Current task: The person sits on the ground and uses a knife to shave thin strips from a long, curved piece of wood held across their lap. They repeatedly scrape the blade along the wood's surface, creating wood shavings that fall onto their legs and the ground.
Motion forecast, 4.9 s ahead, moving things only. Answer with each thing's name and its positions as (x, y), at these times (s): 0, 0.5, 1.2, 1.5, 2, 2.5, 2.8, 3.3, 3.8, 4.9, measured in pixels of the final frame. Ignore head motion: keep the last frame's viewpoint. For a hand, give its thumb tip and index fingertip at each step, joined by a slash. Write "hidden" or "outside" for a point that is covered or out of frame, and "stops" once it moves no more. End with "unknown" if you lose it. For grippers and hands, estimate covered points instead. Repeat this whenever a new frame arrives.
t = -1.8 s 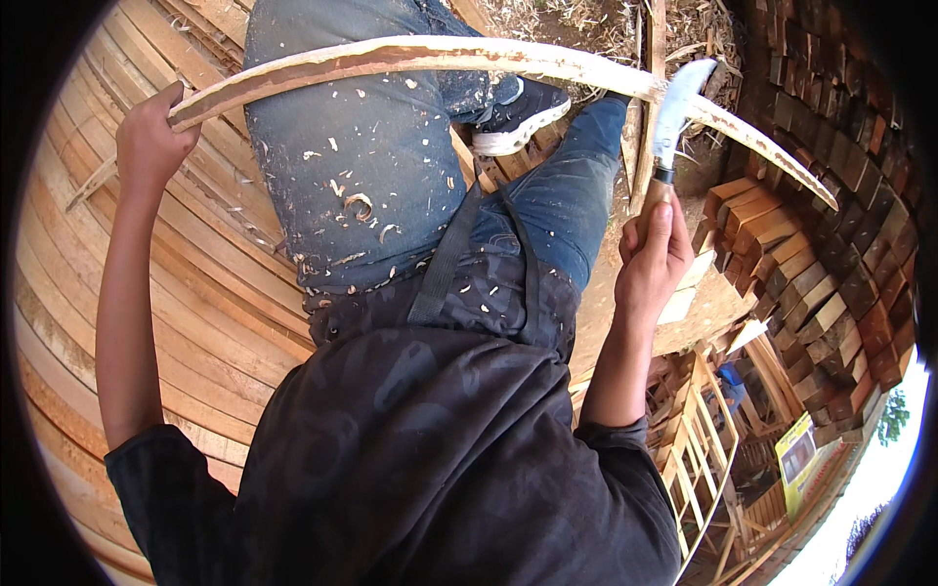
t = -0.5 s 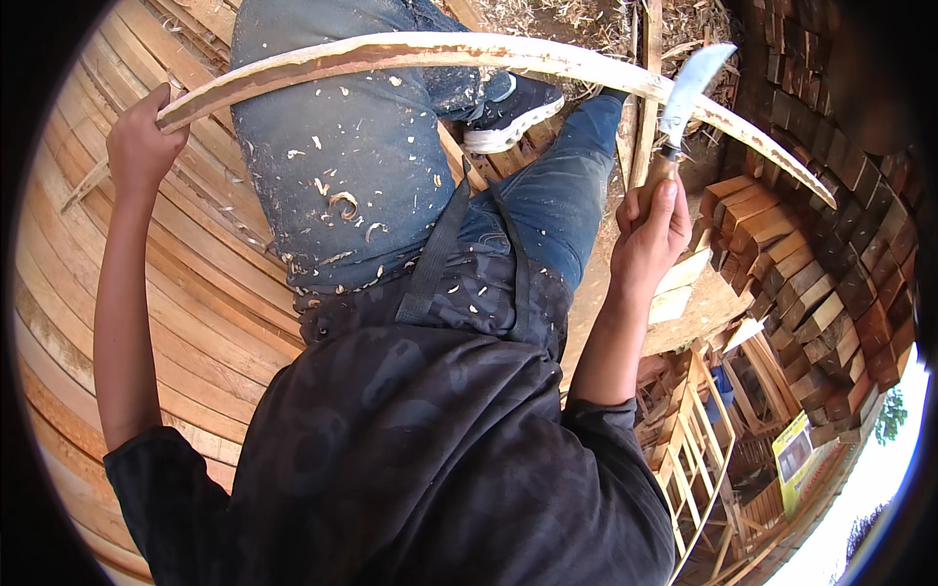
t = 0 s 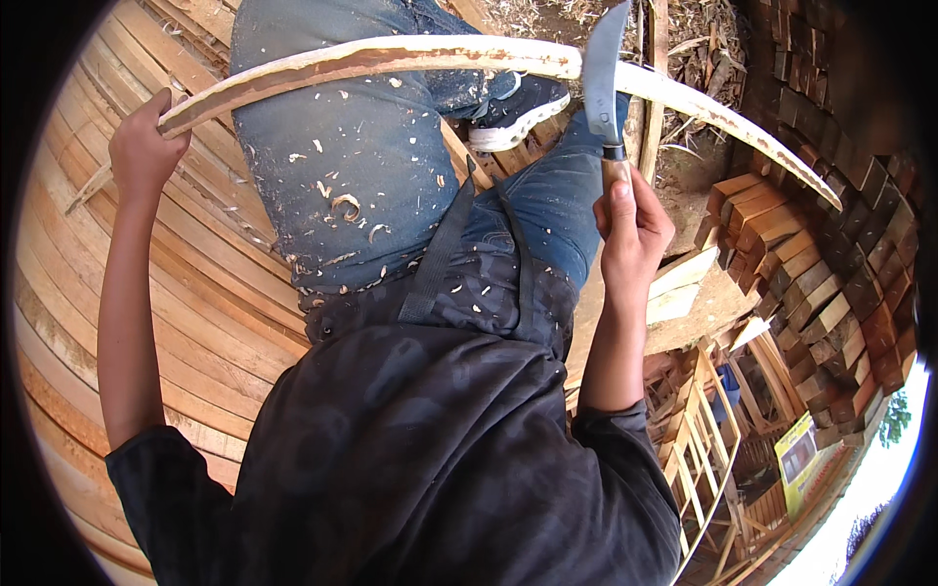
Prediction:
long pale wooden stick: (488, 53) (484, 53) (476, 48) (479, 44) (479, 42) (474, 44) (476, 45) (469, 45) (470, 38) (466, 36)
curved knife with wooden handle: (610, 129) (583, 129) (636, 137) (576, 129) (641, 132) (635, 121) (573, 115) (662, 137) (623, 121) (521, 133)
right hand: (615, 182)/(613, 154) (587, 181)/(582, 158) (606, 182)/(603, 156) (577, 179)/(570, 157) (621, 170)/(609, 151) (611, 167)/(603, 146) (571, 165)/(558, 146) (641, 180)/(623, 155) (601, 164)/(589, 141) (525, 180)/(513, 163)

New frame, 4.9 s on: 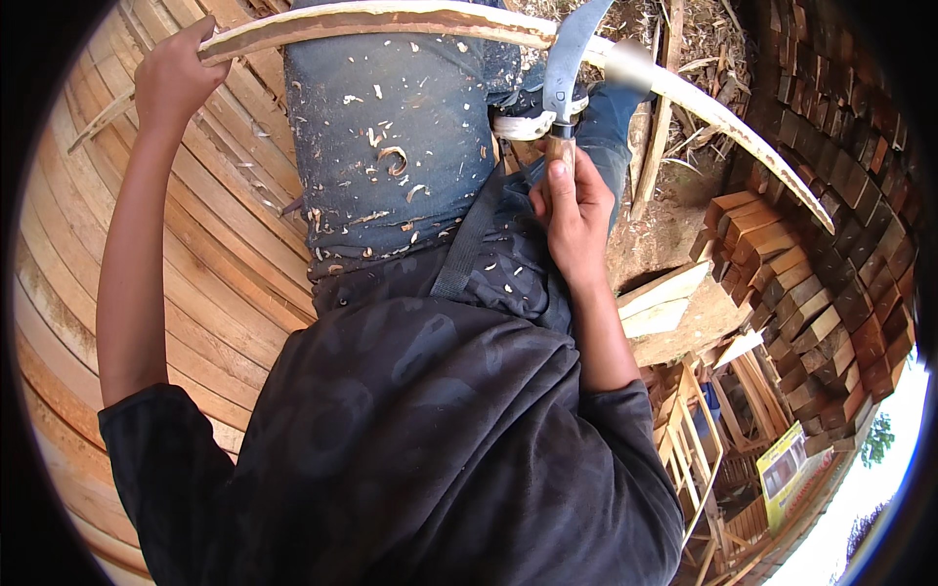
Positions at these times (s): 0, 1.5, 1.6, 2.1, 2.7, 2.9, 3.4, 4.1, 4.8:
long pale wooden stick: (504, 25) (487, 26) (481, 27) (480, 26) (505, 40) (565, 31) (597, 48) (617, 53) (662, 70)
curved knife with wooden handle: (560, 114) (526, 112) (628, 105) (590, 94) (648, 118) (699, 151) (611, 62) (677, 116) (746, 193)
left hand: (214, 54)/(211, 22) (213, 55)/(204, 41) (214, 56)/(205, 45) (225, 54)/(216, 43) (222, 60)/(211, 49) (224, 74)/(211, 73) (254, 89)/(216, 101) (276, 73)/(248, 81) (259, 74)/(228, 87)
right hand: (562, 158)/(548, 143) (549, 154)/(535, 142) (585, 145)/(568, 132) (549, 149)/(534, 135) (632, 162)/(625, 148) (660, 161)/(673, 156) (599, 96)/(613, 99) (670, 135)/(668, 148) (737, 215)/(733, 222)

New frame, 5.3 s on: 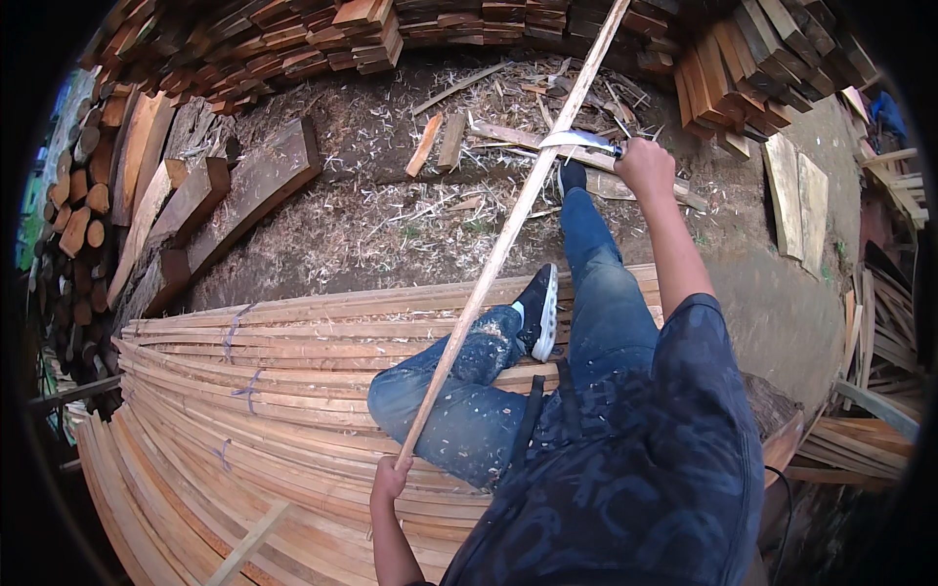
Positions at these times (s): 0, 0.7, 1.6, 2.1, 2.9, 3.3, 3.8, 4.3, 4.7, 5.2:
long pale wooden stick: (513, 223) (507, 224) (503, 221) (515, 234) (531, 261) (533, 290) (545, 293) (543, 297) stops
curved knife with wooden handle: (598, 144) (578, 165) (553, 171) (610, 225) (612, 173) (615, 174) (612, 174) (577, 246) (586, 233) (583, 234)
left hand: (412, 456)/(405, 470) (401, 462)/(390, 479) (401, 465)/(390, 481) (411, 469)/(403, 477) (425, 468)/(405, 476) (423, 474)/(402, 481) (406, 475)/(396, 484) (401, 476)/(396, 482) stops
right hand: (626, 157)/(632, 157) (606, 175)/(611, 172) (584, 176)/(591, 174) (597, 220)/(604, 237) (596, 199)/(600, 202) (595, 206)/(607, 216) (597, 214)/(618, 218) (577, 270)/(587, 264) (595, 235)/(608, 234) (583, 269)/(597, 263)

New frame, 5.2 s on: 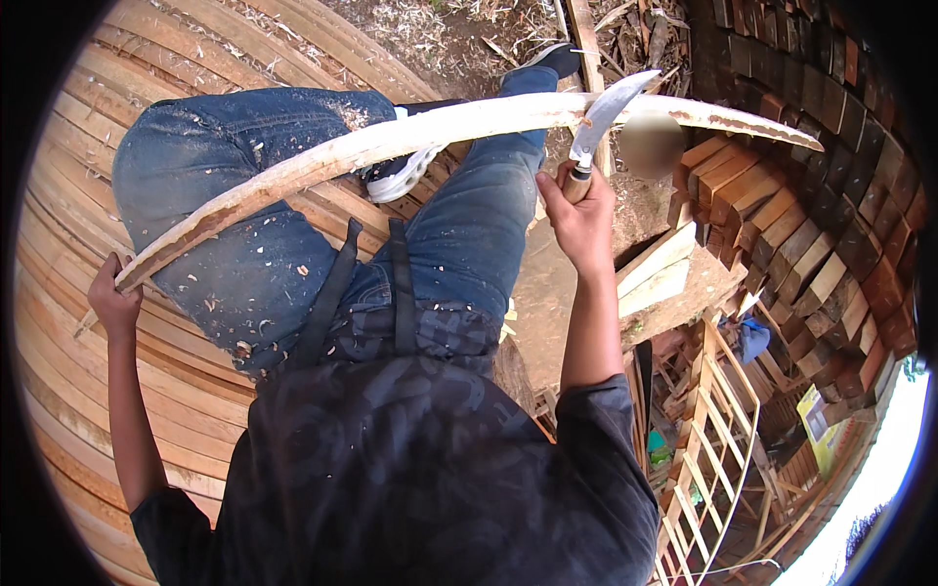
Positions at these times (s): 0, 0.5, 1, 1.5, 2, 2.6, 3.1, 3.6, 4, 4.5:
long pale wooden stick: (425, 129) (424, 128) (421, 131) (427, 119) (423, 105) (412, 99) (390, 107) (496, 93) (484, 89) (424, 118)
curved knife with wooden handle: (583, 152) (623, 145) (661, 162) (680, 164) (654, 154) (593, 150) (614, 150) (636, 172) (561, 130) (474, 184)
left hand: (126, 255)/(117, 274) (126, 251)/(118, 271) (126, 253)/(118, 269) (124, 254)/(116, 270) (126, 250)/(118, 259) (130, 242)/(122, 237) (128, 238)/(120, 250) (141, 241)/(135, 250) (135, 241)/(131, 248) (132, 249)/(130, 254)
right hand: (539, 176)/(558, 189) (574, 156)/(587, 162) (595, 159)/(602, 174) (614, 158)/(624, 178) (596, 161)/(606, 175) (560, 175)/(573, 182) (562, 154)/(574, 166) (583, 161)/(582, 159) (549, 165)/(562, 155) (499, 203)/(500, 196)

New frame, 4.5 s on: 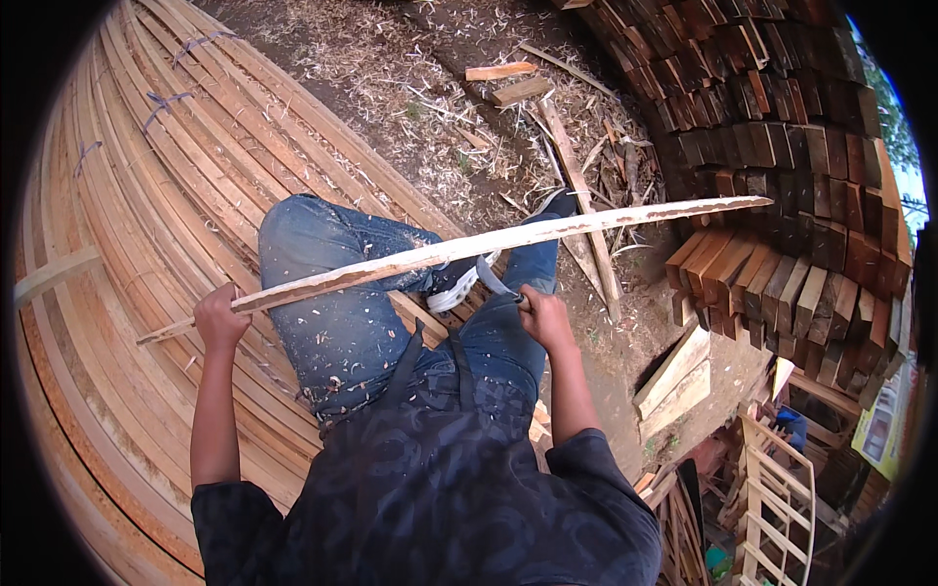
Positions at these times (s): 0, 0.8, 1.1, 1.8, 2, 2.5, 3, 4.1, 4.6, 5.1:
long pale wooden stick: (469, 246) (452, 254) (461, 249) (453, 252) (452, 254) (481, 244) (473, 234) (492, 229) (487, 229) (484, 227)
curved knife with wooden handle: (506, 292) (537, 309) (532, 302) (534, 307) (619, 268) (603, 256) (569, 240) (598, 241) (552, 251) (539, 261)
right hand: (525, 304)/(525, 298) (557, 308)/(560, 310) (558, 309)/(557, 303) (562, 306)/(562, 302) (588, 279)/(591, 284) (575, 279)/(580, 281) (565, 270)/(571, 269) (565, 269)/(570, 268) (565, 276)/(570, 273) (548, 287)/(551, 286)

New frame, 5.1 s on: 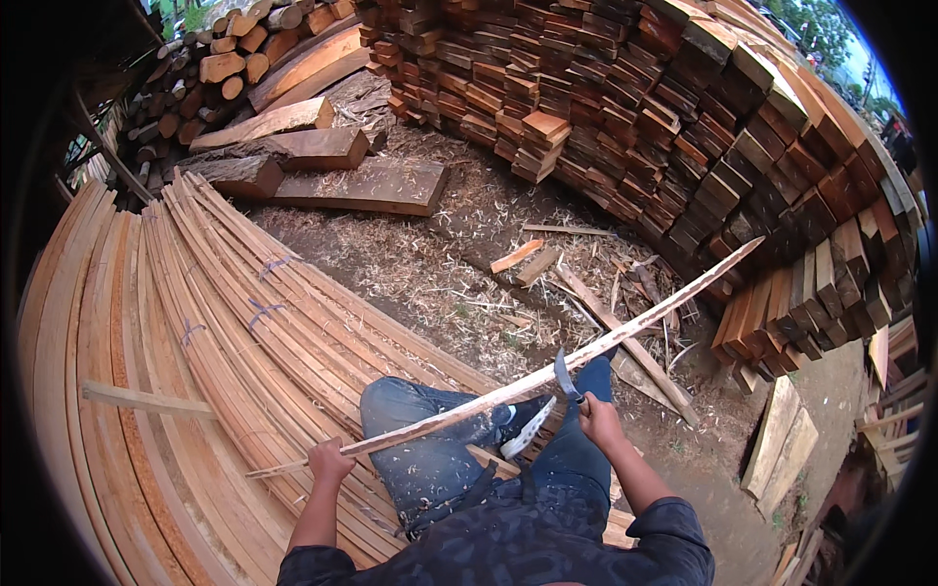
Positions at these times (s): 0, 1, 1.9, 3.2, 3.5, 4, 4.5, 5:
curved knife with wooden handle: (572, 391) (591, 379) (580, 380) (543, 406) (578, 383) (623, 365) (638, 366) (585, 375)
right hand: (586, 409)/(588, 407) (605, 398)/(606, 396) (594, 393)/(601, 388) (557, 420)/(565, 419) (592, 396)/(598, 399) (591, 392)/(597, 390) (605, 382)/(607, 388) (584, 398)/(590, 396)

